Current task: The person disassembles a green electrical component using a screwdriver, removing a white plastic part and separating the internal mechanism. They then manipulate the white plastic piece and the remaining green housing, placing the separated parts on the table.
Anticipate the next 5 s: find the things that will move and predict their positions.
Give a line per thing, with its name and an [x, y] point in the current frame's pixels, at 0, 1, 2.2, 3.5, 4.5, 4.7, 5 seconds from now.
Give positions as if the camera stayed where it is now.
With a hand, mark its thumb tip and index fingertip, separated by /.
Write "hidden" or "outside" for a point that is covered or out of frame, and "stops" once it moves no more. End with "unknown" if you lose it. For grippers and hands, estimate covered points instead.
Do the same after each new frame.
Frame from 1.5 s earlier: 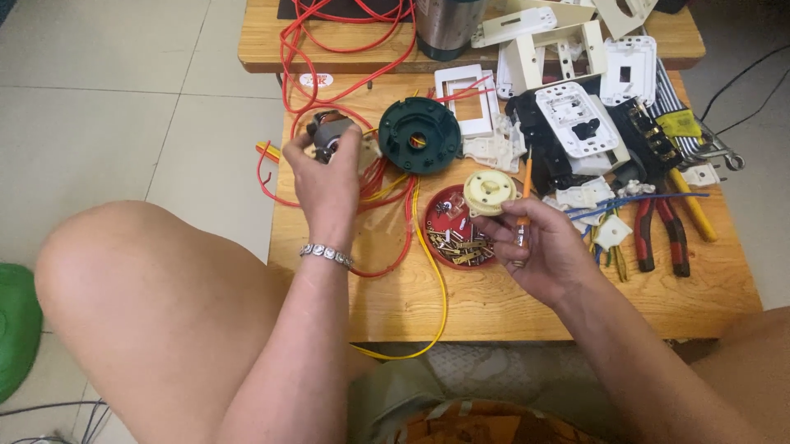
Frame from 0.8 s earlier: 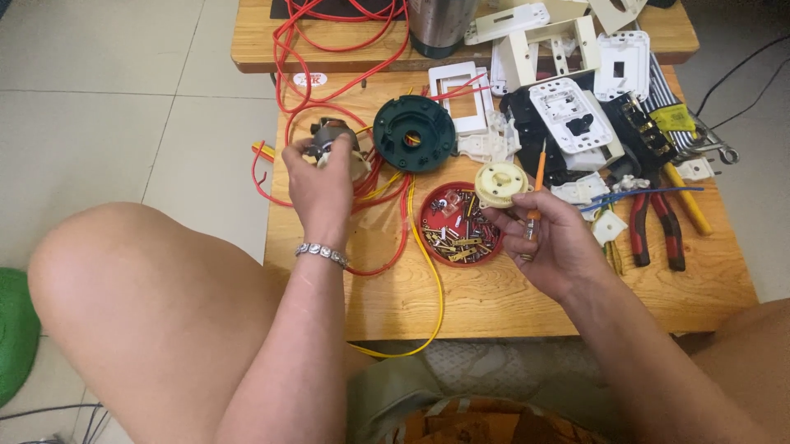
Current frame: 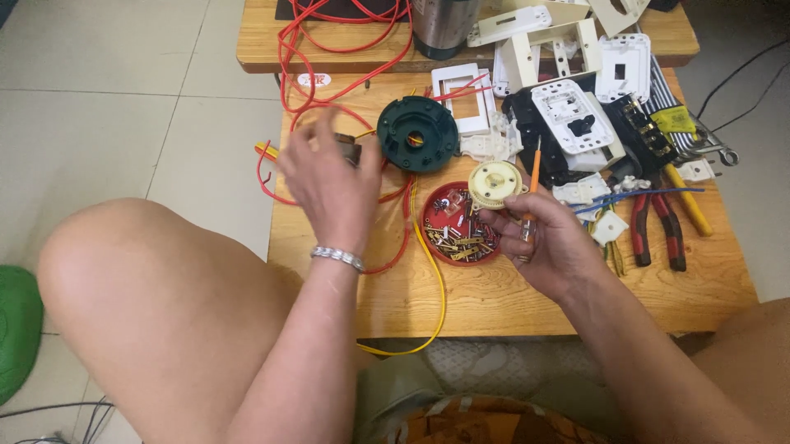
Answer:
orange screwdriver: [532, 187] [507, 194] [516, 187] [501, 176] [526, 178] [519, 174] [498, 132]
cream plastic ring cover: [495, 189] [470, 199] [485, 201] [475, 186] [492, 176] [473, 176] [446, 142]
round cream plastic gear mechanism: [495, 181] [466, 199] [473, 201] [483, 188] [451, 215] [433, 205] [405, 184]
left hand: [372, 142]/[335, 106] [485, 234]/[479, 164] [479, 216]/[472, 175] [452, 172]/[467, 168] [465, 172]/[468, 180] [450, 172]/[447, 175] [411, 147]/[411, 156]
right hand: [508, 201]/[504, 173] [482, 213]/[478, 195] [491, 197]/[488, 197] [457, 210]/[483, 166] [523, 170]/[507, 177] [497, 179]/[496, 177] [468, 141]/[476, 141]

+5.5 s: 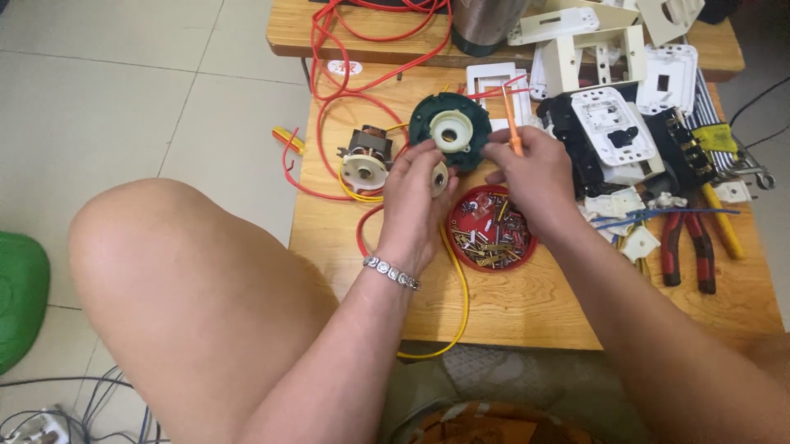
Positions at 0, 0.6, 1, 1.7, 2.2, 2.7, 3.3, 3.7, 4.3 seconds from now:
orange screwdriver: [513, 131] [542, 186] [540, 190] [519, 216] [513, 222] [510, 211] [515, 226] [508, 215] [506, 215]
round cream plastic gear mechanism: [437, 179] [491, 183] [495, 179] [473, 178] [455, 186] [467, 189] [472, 190] [471, 193] [468, 187]
left hand: [437, 148]/[432, 142] [476, 166]/[483, 148] [486, 156]/[480, 164] [469, 156]/[467, 154] [462, 168]/[452, 159] [466, 172]/[465, 165] [479, 178]/[477, 164] [478, 181]/[476, 169] [480, 188]/[478, 172]
right hand: [488, 149]/[492, 141] [520, 201]/[517, 188] [509, 207]/[520, 185] [528, 239]/[521, 213] [529, 241]/[518, 220] [528, 227]/[515, 208] [528, 222]/[510, 210] [520, 228]/[512, 212] [516, 238]/[518, 214]

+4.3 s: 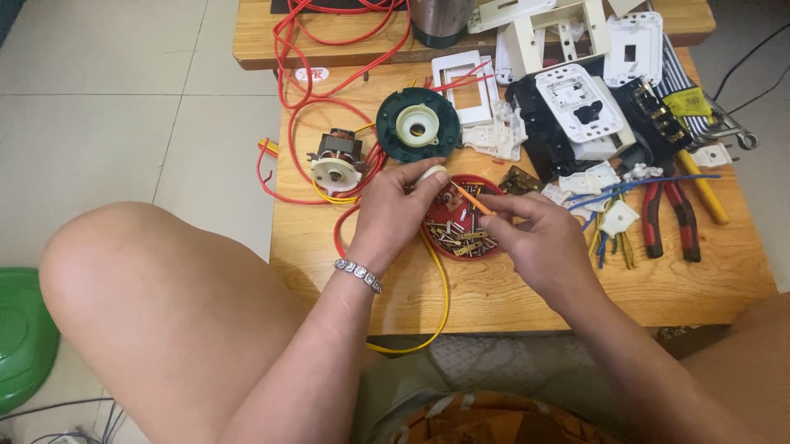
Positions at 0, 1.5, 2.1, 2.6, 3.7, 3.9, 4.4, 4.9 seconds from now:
left hand: [444, 179]/[443, 164] [437, 172]/[443, 164] [438, 174]/[444, 164] [443, 176]/[445, 164] [423, 153]/[420, 154] [428, 152]/[428, 154] [436, 152]/[433, 146] [438, 155]/[440, 146]

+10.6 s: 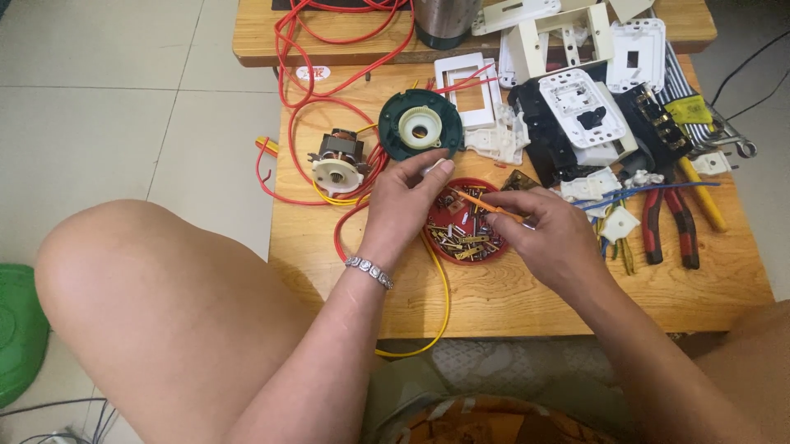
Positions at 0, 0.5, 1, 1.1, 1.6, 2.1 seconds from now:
orange screwdriver: [484, 205] [486, 202] [476, 191] stops
left hand: [449, 166]/[444, 154] [437, 153]/[433, 140] [428, 148]/[432, 136] [429, 149]/[429, 134] [432, 155]/[432, 146] [439, 160]/[444, 145]
right hand: [494, 222]/[487, 199] [496, 219]/[490, 198] [495, 211]/[490, 195] [495, 211]/[490, 195] [496, 205]/[490, 193] [500, 204]/[482, 197]

